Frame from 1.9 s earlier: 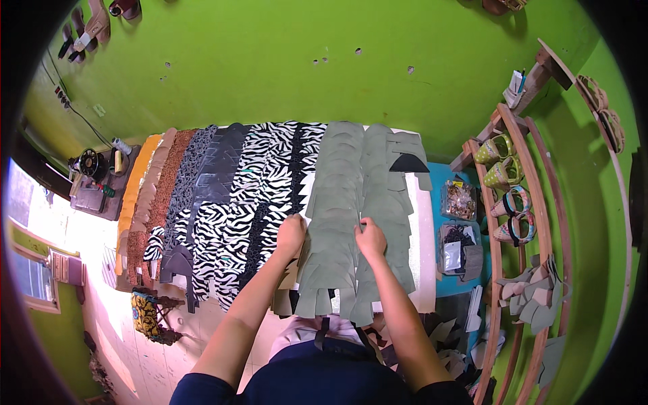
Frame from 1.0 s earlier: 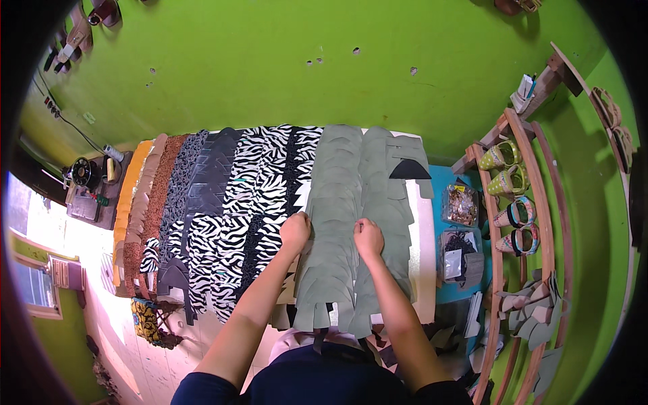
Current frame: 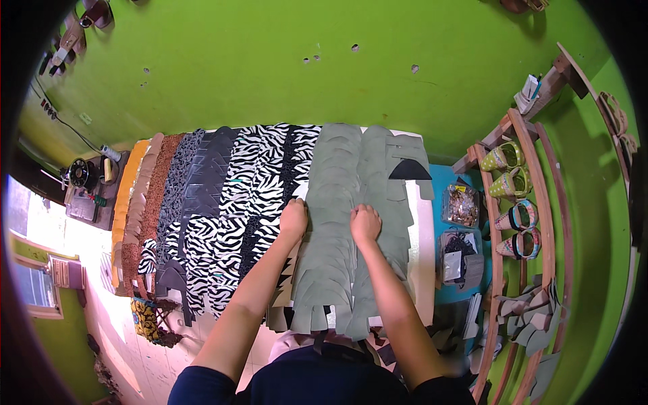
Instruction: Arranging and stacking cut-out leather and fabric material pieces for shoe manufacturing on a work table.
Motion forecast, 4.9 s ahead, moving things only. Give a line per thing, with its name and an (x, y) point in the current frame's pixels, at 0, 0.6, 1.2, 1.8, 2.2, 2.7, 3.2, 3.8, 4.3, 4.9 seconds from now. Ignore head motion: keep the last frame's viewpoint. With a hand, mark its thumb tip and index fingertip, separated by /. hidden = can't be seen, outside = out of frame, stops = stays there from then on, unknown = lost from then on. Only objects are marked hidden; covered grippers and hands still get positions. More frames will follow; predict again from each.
left hand: (305, 207)/(301, 206) (303, 197)/(299, 198) (312, 179)/(309, 178) (311, 179)/(308, 180) (311, 180)/(304, 178) (313, 157)/(310, 155) (319, 149)/(313, 142) (325, 141)/(319, 132) (330, 142)/(331, 129) (326, 151)/(328, 137)
right hand: (353, 211)/(358, 211) (356, 212)/(359, 210) (355, 213)/(355, 210) (355, 213)/(354, 210) (354, 214)/(353, 210) (351, 170)/(358, 156) (333, 163)/(341, 147) (333, 148)/(341, 133) (332, 142)/(341, 130) (335, 142)/(340, 132)

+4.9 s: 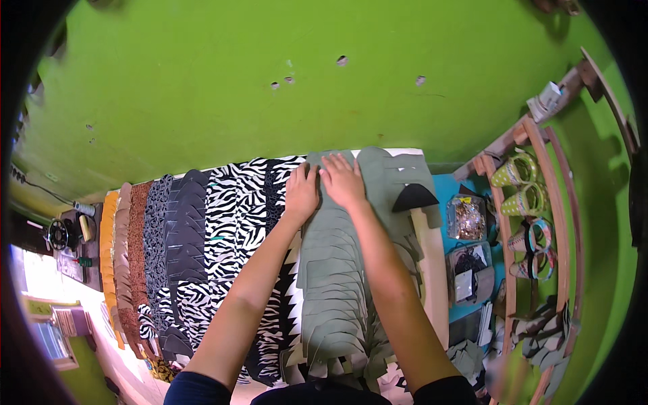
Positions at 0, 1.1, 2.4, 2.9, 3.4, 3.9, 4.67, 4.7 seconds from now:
green H-shaped leather piece: hidden hidden (559, 318) (570, 309) (591, 294) (509, 260) (412, 225) (411, 223)
left hand: (314, 184)/(314, 166) (338, 340)/(334, 323) (573, 324)/(576, 312) (579, 309)/(582, 294) (596, 310)/(613, 295) (519, 286)/(519, 272) (397, 229)/(390, 228) (396, 227)/(389, 225)
right hand: (323, 172)/(326, 158) (340, 335)/(344, 317) (575, 304)/(576, 298) (588, 303)/(584, 300) (598, 310)/(600, 298) (531, 281)/(532, 267) (431, 220)/(430, 214) (430, 219)/(430, 213)

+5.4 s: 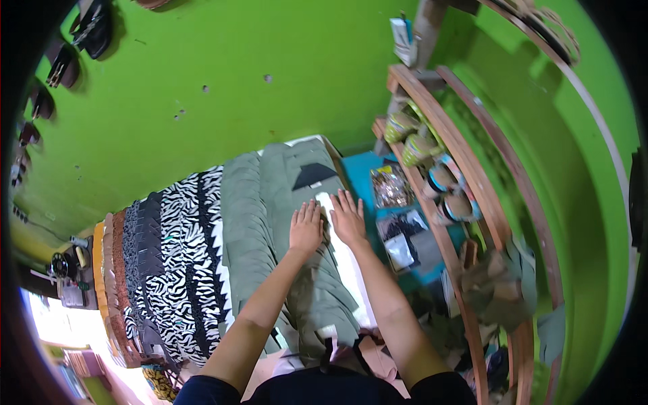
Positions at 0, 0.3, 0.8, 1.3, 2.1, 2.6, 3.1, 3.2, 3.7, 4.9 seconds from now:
green half-round leather piece: hidden hidden hidden (430, 337) (396, 306) (335, 242) (315, 194) (317, 192) (316, 195) (318, 189)
left hand: (321, 224)/(318, 207) (363, 285)/(366, 266) (399, 347)/(402, 338) (411, 343)/(416, 333) (384, 307)/(379, 305) (319, 250)/(318, 255) (303, 203)/(300, 205) (304, 202)/(301, 204) (306, 207)/(300, 208) (370, 295)/(370, 277)
right hand: (332, 212)/(333, 197) (369, 279)/(371, 265) (413, 345)/(419, 340) (427, 338)/(432, 336) (404, 303)/(402, 298) (349, 236)/(351, 235) (331, 190)/(333, 186) (332, 190)/(331, 187) (335, 196)/(330, 192) (375, 287)/(376, 273)

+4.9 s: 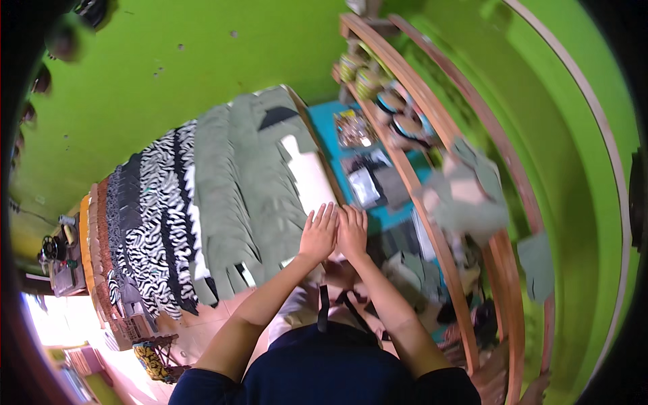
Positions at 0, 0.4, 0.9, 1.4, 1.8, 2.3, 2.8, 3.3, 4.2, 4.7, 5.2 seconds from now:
bunch of green leather pieces: (407, 269) (407, 269) (402, 272) (397, 267) (397, 237) (389, 237) stops
stack of green and beige leather pieces: hidden hidden hidden hidden hidden (419, 277) (411, 276) (407, 262) (406, 258) (413, 271) (413, 271)
left hand: (336, 230)/(335, 211) (378, 296)/(382, 279) (380, 301)/(389, 279) (379, 302)/(390, 279) (379, 279)/(387, 254) (364, 277)/(368, 257) (361, 285)/(365, 268) (367, 271)/(371, 257) (370, 262)/(374, 248) (425, 176)/(437, 160) (450, 175)/(456, 164)
right hand: (341, 222)/(341, 208) (395, 292)/(405, 282) (397, 281)/(429, 278) (394, 277)/(410, 267) (393, 248)/(404, 235) (380, 273)/(391, 255) (378, 289)/(378, 277) (415, 263)/(415, 255) (402, 262)/(409, 247) (467, 216)/(476, 209) (478, 191)/(479, 185)

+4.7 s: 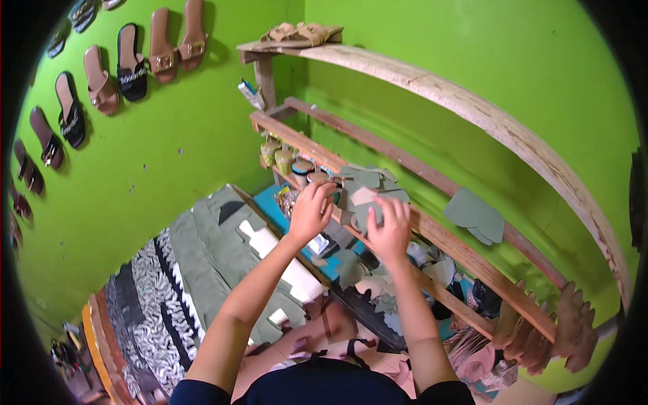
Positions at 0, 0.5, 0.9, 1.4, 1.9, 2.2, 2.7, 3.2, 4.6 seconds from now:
green H-shaped leather piece: (362, 175) (362, 175) (374, 173) (370, 159) (359, 144) (346, 128) (259, 157) (252, 236) (245, 228)
left hand: (330, 201)/(332, 186) (347, 192)/(348, 183) (360, 175)/(359, 170) (357, 170)/(355, 150) (348, 147)/(350, 139) (329, 128)/(331, 121) (250, 167)/(252, 169) (239, 245)/(238, 251) (255, 250)/(245, 242)
right hand: (369, 211)/(373, 202) (372, 191)/(372, 187) (378, 172)/(380, 170) (372, 155)/(373, 156) (364, 145)/(363, 142) (366, 125)/(360, 119) (272, 152)/(277, 144) (261, 227)/(263, 227) (257, 245)/(255, 231)

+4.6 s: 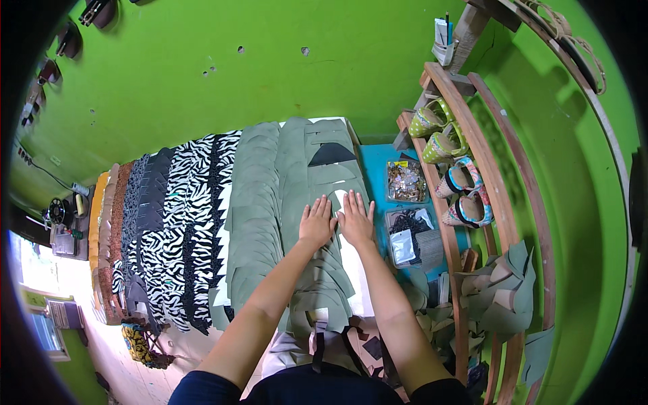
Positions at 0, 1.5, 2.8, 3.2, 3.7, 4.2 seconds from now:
green half-round leather piece: hidden (409, 296) (377, 269) (348, 218) (336, 186) (334, 179)
left hand: (334, 217)/(328, 200) (401, 320)/(404, 304) (368, 270)/(363, 270) (333, 223)/(327, 224) (323, 194)/(319, 191) (327, 203)/(326, 188)
right hand: (340, 213)/(347, 195) (414, 301)/(422, 296) (382, 271)/(384, 265) (358, 219)/(361, 216) (349, 190)/(354, 186) (340, 199)/(341, 184)

